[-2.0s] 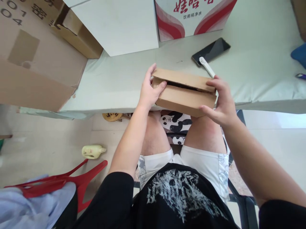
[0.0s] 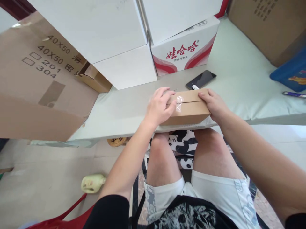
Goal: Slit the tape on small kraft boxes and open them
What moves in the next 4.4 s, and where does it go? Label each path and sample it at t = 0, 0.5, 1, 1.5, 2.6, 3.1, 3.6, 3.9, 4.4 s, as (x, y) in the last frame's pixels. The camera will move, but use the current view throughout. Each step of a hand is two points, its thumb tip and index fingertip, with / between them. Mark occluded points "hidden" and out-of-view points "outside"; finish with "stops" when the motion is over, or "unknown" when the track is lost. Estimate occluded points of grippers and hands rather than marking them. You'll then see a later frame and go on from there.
small kraft cardboard box: (184, 107) (185, 106) (185, 106) (181, 108) (183, 107) (184, 107) (184, 106) (181, 108) (183, 116)
white utility knife: (196, 88) (197, 87) (255, 71) (209, 98) (216, 97) (222, 99) hidden hidden hidden
left hand: (174, 101)/(174, 96) (178, 103)/(175, 96) (179, 107)/(174, 95) (179, 107)/(175, 95) (181, 106)/(175, 95) (181, 107)/(175, 96) (166, 98)/(164, 95) (150, 98)/(158, 102) (163, 109)/(166, 105)
right hand: (199, 92)/(197, 94) (202, 99)/(205, 96) (231, 75)/(242, 76) (188, 100)/(190, 101) (196, 95)/(201, 101) (212, 98)/(213, 98) (210, 106)/(207, 102) (209, 108)/(202, 106) (197, 116)/(194, 115)

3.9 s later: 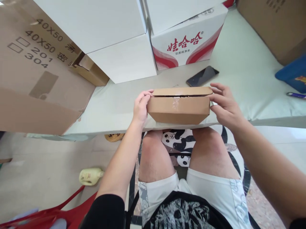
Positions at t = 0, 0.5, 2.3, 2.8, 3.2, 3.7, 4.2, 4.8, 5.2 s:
small kraft cardboard box: (179, 106) (181, 113) hidden (188, 134) (224, 118) outside (262, 2) (227, 32) (227, 32)
left hand: (147, 94)/(155, 98) (160, 105)/(164, 101) unknown
right hand: (208, 106)/(202, 104) (196, 114)/(193, 114) unknown

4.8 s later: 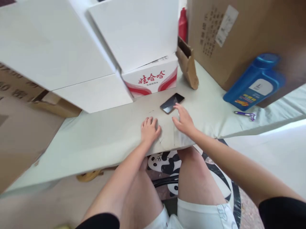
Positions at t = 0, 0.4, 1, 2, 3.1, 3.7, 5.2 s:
small kraft cardboard box: (57, 105) (57, 105) (61, 103) (89, 137) (146, 124) (145, 124) (150, 134)
left hand: (159, 126)/(157, 121) (115, 142)/(115, 136) (52, 116)/(44, 103) (50, 172)/(61, 169) (113, 124)/(117, 121) (117, 131)/(114, 117) (122, 130)/(126, 120)
right hand: (174, 117)/(173, 107) (130, 147)/(128, 139) (115, 152)/(115, 145) (129, 149)/(128, 140) (156, 110)/(157, 112) (153, 123)/(148, 110) (156, 130)/(157, 118)

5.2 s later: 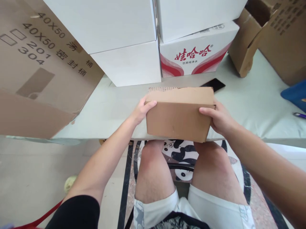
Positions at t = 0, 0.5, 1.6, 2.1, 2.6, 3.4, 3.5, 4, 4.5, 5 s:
small kraft cardboard box: (179, 114) (180, 117) (173, 115) (171, 117) (171, 116) (172, 110) (173, 110) (173, 110) (173, 111) (169, 112)
white utility knife: (221, 118) (221, 118) (221, 118) (221, 118) (221, 118) (221, 118) (221, 118) (222, 118) (238, 90) (182, 95)
left hand: (157, 102)/(158, 95) (160, 103)/(152, 91) (151, 100)/(155, 105) unknown
right hand: (196, 109)/(195, 98) (199, 110)/(207, 90) (201, 102)/(195, 91) (189, 102)/(192, 87) (188, 102)/(190, 96) (204, 94)/(198, 95) (207, 101)/(206, 99) (218, 116)/(219, 112) (227, 85)/(239, 90) (172, 89)/(173, 95)

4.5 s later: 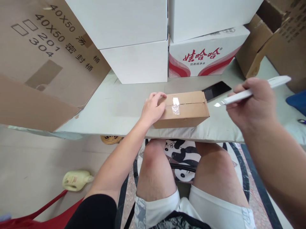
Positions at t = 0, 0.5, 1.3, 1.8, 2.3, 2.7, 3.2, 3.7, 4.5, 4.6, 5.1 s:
white utility knife: (253, 91) (195, 92) (193, 94) (194, 95) (200, 93) (204, 91) (204, 90) (205, 91) (243, 98) (225, 107) (212, 114)
left hand: (161, 104)/(166, 98) (158, 99)/(160, 97) (162, 101)/(161, 98) (162, 102)/(161, 99) (162, 101)/(160, 99) (162, 102)/(161, 99) (163, 102)/(161, 99) (163, 102)/(161, 99) (162, 102)/(161, 98) (163, 101)/(161, 98) (169, 107)/(169, 102)
right hand: (240, 85)/(252, 92) (184, 87)/(183, 93) (177, 97)/(183, 106) (178, 99)/(180, 101) (184, 98)/(185, 100) (188, 97)/(189, 97) (188, 95)/(191, 95) (189, 97)/(192, 93) (226, 102)/(229, 98) (220, 113)/(219, 110) (213, 119)/(209, 114)

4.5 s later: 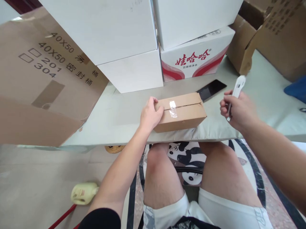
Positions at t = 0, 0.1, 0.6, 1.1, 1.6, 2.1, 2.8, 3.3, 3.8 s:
white utility knife: (236, 95) (221, 105) (210, 113) (225, 102) (209, 92) (195, 97) (196, 97) (216, 90) (223, 107)
left hand: (159, 107)/(158, 104) (160, 106)/(158, 104) (166, 112)/(165, 106) (169, 112)/(170, 105) (172, 112)/(170, 103) stops
right hand: (221, 100)/(224, 96) (218, 111)/(217, 108) (213, 118)/(208, 113) (219, 108)/(220, 103) (191, 86)/(186, 100) (181, 102)/(183, 107) (183, 101)/(182, 103) (204, 88)/(205, 89) (218, 111)/(221, 110)

